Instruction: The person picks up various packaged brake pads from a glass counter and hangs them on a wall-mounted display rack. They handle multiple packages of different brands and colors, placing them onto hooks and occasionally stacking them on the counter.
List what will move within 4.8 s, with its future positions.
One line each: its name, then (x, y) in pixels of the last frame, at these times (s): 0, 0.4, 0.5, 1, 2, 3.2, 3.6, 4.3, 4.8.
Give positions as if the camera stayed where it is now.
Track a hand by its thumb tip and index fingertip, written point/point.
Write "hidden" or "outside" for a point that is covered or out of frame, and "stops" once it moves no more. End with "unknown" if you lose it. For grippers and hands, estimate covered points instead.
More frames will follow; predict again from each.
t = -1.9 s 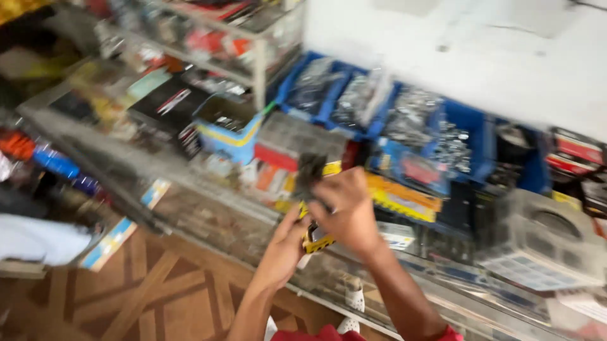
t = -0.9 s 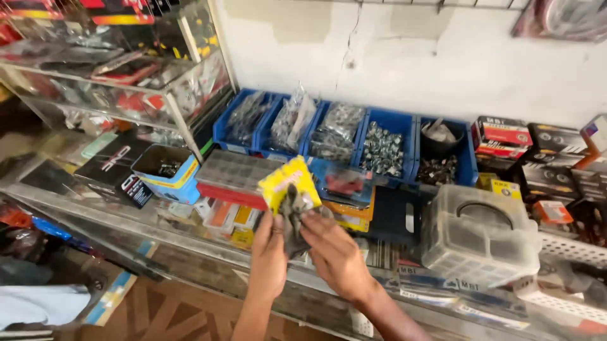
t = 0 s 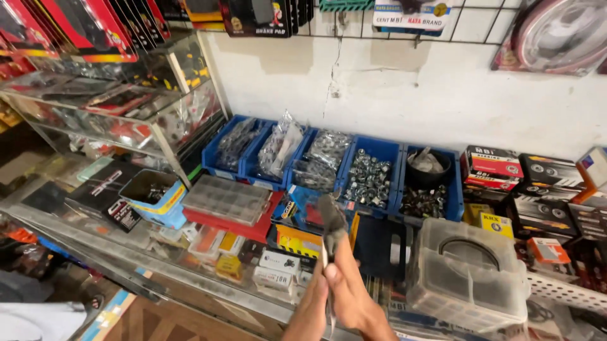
yellow brake pad package: (328, 265) (327, 258) (334, 236) (305, 177) outside outside hidden hidden hidden
dark wiping cloth: (332, 220) (343, 244) (356, 239) (338, 243) hidden hidden (286, 273) (336, 286) (298, 269)
left hand: (324, 273)/(338, 244) (315, 250)/(327, 243) (330, 242)/(337, 222) (329, 176)/(299, 126) outside outside (276, 174)/(271, 145) (266, 212)/(258, 206) (247, 207)/(254, 199)
right hand: (324, 268)/(324, 219) (353, 258)/(352, 235) (372, 266)/(362, 239) (358, 241)/(356, 212) outside outside (320, 143)/(321, 133) (357, 291)/(357, 280) (324, 245)/(348, 229)

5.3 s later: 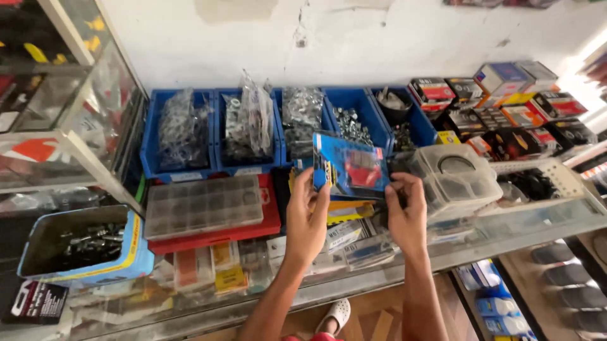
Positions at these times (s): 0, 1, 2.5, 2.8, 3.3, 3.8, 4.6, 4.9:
dark wiping cloth: (399, 199) hidden (453, 130) (426, 165) (467, 167) (474, 161) (476, 123) (437, 192)
blue brake pad package: (351, 168) (310, 185) (383, 171) (368, 158) (428, 169) (399, 186) (414, 184) (409, 156)
left hand: (328, 190)/(317, 171) (288, 194)/(301, 183) (384, 170)/(379, 154) (360, 170)/(355, 152) (445, 164)/(409, 139) (396, 180)/(403, 158) (413, 165)/(421, 157) (443, 142)/(402, 132)
right hand: (387, 191)/(393, 179) (320, 213)/(311, 186) (416, 150)/(421, 140) (407, 184)/(408, 169) (443, 179)/(428, 158) (459, 186)/(454, 159) (444, 161)/(448, 134) (441, 210)/(424, 190)

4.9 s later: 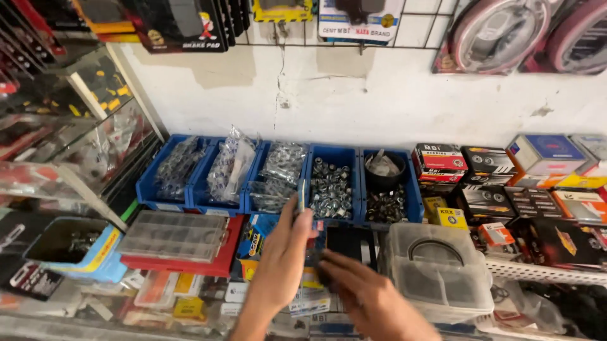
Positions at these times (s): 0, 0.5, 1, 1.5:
dark wiping cloth: (324, 270) (324, 228) (243, 70) (248, 11)
blue brake pad package: (303, 223) (290, 161) (181, 9) outside
left hand: (305, 216)/(307, 195) (321, 182)/(301, 145) (173, 22)/outside outside
right hand: (347, 293)/(326, 265) (328, 213)/(323, 188) (223, 62)/outside outside

